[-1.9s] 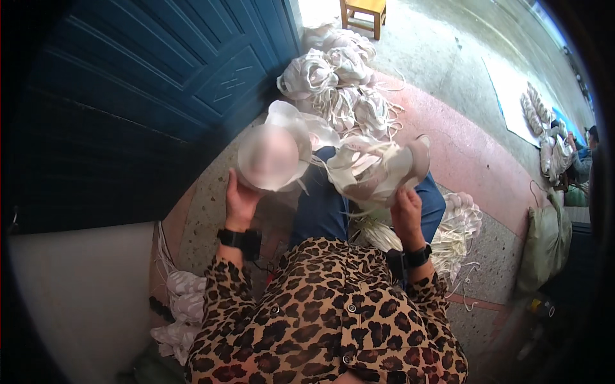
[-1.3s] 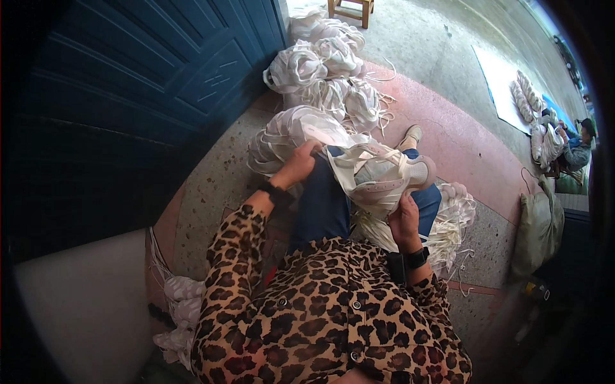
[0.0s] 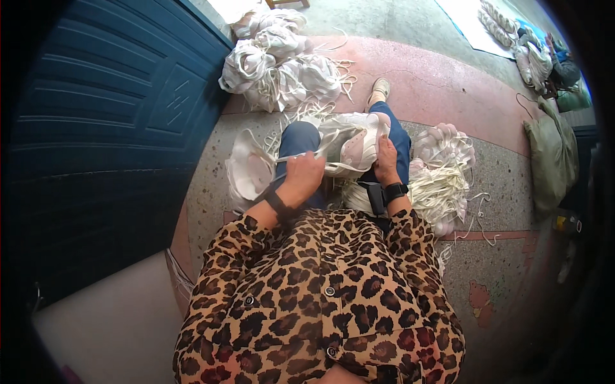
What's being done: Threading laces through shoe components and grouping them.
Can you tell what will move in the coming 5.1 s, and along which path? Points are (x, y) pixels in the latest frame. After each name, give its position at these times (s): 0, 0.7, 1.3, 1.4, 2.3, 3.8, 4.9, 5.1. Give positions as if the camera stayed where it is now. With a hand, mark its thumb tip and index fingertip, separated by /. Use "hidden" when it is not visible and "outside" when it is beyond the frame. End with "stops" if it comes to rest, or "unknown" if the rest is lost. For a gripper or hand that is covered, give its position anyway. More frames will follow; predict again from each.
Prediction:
white and pink shoe upper: (357, 144) (362, 144) (357, 143) (355, 145) (339, 140) stops
white and pink shoe upper: (251, 171) (251, 171) (251, 171) (251, 171) (238, 166) (251, 158) (234, 152) (234, 152)
white tying lace: (296, 156) (304, 156) (243, 158) (216, 159) (273, 170) (283, 152) (266, 144) (252, 128)
left hand: (320, 170)/(315, 171) (321, 175)/(322, 173) (172, 166)/(174, 159) (131, 161)/(138, 155) (268, 193)/(263, 190) (266, 149)/(260, 131) (265, 136)/(263, 143) (256, 112)/(259, 119)
right hand: (383, 135)/(372, 135) (385, 139)/(371, 131) (383, 139)/(369, 134) (384, 140)/(370, 135) (296, 162)/(290, 153) (351, 164)/(346, 155) (278, 162)/(272, 150) (291, 147)/(286, 135)

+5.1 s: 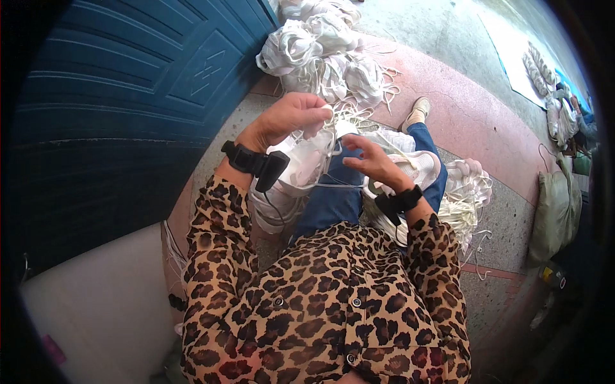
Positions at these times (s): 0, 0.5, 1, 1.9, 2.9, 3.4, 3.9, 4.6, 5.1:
white and pink shoe upper: (302, 163) (305, 163) (290, 154) (273, 193) (273, 193) (265, 194) (393, 171) stops
white tying lace: (328, 144) (316, 184) (324, 184) (293, 184) (275, 181) (312, 123) hidden hidden hidden
left hand: (329, 120)/(328, 128) (296, 138)/(297, 133) (275, 138)/(268, 141) (251, 205)/(245, 204) (263, 207)/(267, 197) (243, 192)/(238, 184) (370, 177)/(371, 167) (373, 179)/(366, 177) (385, 184)/(375, 182)
right hand: (344, 162)/(340, 146) (334, 194)/(334, 192) (336, 178)/(335, 176) (344, 137)/(335, 129) (292, 164)/(285, 156) (334, 97)/(328, 98) (397, 184)/(407, 197) (406, 188)/(407, 195) (404, 195)/(409, 201)

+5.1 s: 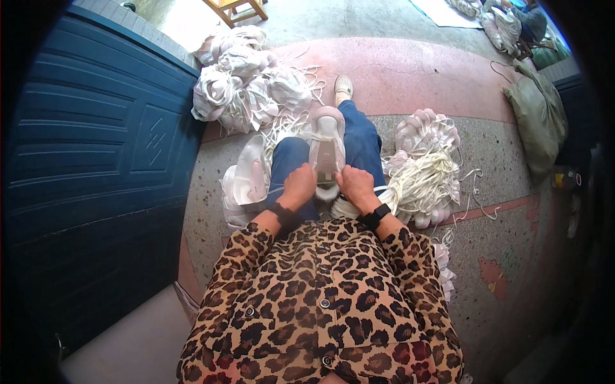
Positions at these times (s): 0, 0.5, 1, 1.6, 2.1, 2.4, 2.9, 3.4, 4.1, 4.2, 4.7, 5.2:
flat white shoelace: (325, 137) (308, 138) (320, 138) (376, 151) (397, 171) (408, 181) (399, 185) (323, 141) (310, 143) (309, 145) outside hidden
left hand: (315, 173)/(307, 175) (296, 149)/(295, 151) (306, 144)/(307, 138) (320, 140)/(314, 137) (322, 141)/(315, 138) (324, 142)/(316, 136) (320, 143)/(314, 140) (207, 172)/(211, 168) (117, 171)/(124, 164) (106, 177)/(112, 170) unknown
right hand: (338, 175)/(348, 177) (333, 140)/(331, 131) (329, 142)/(328, 140) (437, 162)/(435, 159) (490, 209)/(487, 209) (500, 230)/(496, 227) (499, 228)/(495, 227) (480, 202)/(479, 198) (491, 182)/(489, 178) (474, 174)/(471, 171) unknown

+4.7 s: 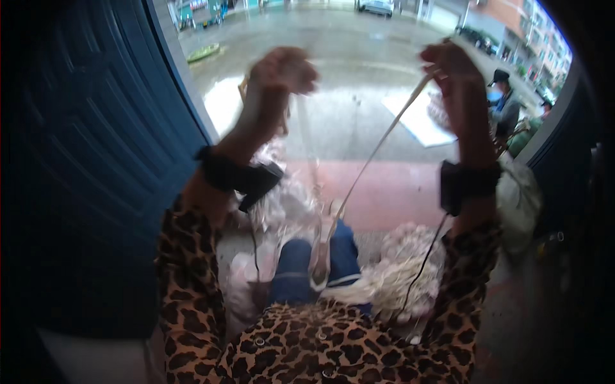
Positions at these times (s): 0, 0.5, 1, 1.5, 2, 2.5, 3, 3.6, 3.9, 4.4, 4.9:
flat white shoelace: (377, 149) (362, 138) (343, 176) (362, 218) (340, 241) (333, 243) (328, 242) (321, 243) (325, 241) (338, 238) (339, 243)
left hand: (296, 58)/(303, 60) (386, 14)/(392, 21) (357, 46)/(370, 54) (244, 103)/(245, 114) (318, 246)/(319, 242) (325, 246)/(323, 249) (322, 245)/(322, 245) (314, 251)/(313, 250) (317, 250)/(318, 249) (324, 249)/(321, 248) (322, 240)/(319, 243)
right hand: (446, 58)/(434, 48) (405, 17)/(393, 6) (394, 59)/(376, 44) (448, 124)/(442, 120) (339, 253)/(339, 253) (335, 248)/(335, 250) (331, 245)/(332, 246) (329, 254)/(330, 250) (333, 248)/(331, 246) (329, 249)/(328, 247) (325, 267)/(320, 261)

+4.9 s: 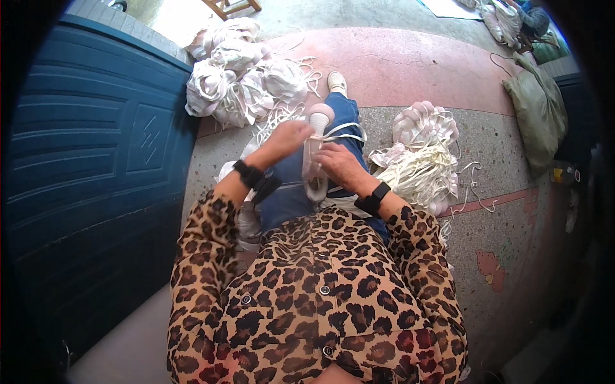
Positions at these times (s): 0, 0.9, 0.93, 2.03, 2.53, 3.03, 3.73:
flat white shoelace: (336, 136) (365, 153) (364, 153) (353, 143) (361, 147) (343, 155) (314, 137)
left hand: (313, 136)/(310, 140) (326, 126)/(331, 123) (327, 127)/(332, 124) (310, 104)/(306, 112) (308, 159)/(301, 160) (319, 132)/(318, 128) (295, 141)/(292, 128)
right hand: (322, 170)/(315, 163) (500, 178)/(496, 174) (475, 163)/(470, 156) (316, 169)/(330, 159) (336, 153)/(339, 150) (317, 182)/(326, 185) (335, 154)/(334, 156)

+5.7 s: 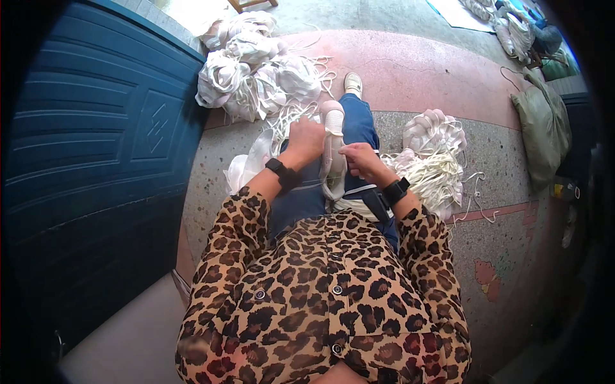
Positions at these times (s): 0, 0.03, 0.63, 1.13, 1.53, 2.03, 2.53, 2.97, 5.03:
flat white shoelace: (332, 134) (333, 134) (334, 132) (332, 136) (343, 156) (346, 145) (337, 135) (334, 135) (485, 187)
left hand: (322, 137)/(317, 139) (321, 137)/(316, 138) (335, 151)/(325, 140) (323, 146)/(322, 141) (328, 158)/(332, 141) (336, 125)/(336, 129) (334, 136)/(334, 135) (329, 140)/(329, 137) (340, 138)/(345, 117)
right hand: (340, 147)/(341, 152) (339, 148)/(341, 154) (340, 142)/(334, 141) (328, 142)/(331, 142) (358, 179)/(361, 179) (364, 135)/(356, 138) (342, 134)/(336, 129) (338, 137)/(332, 136) unknown

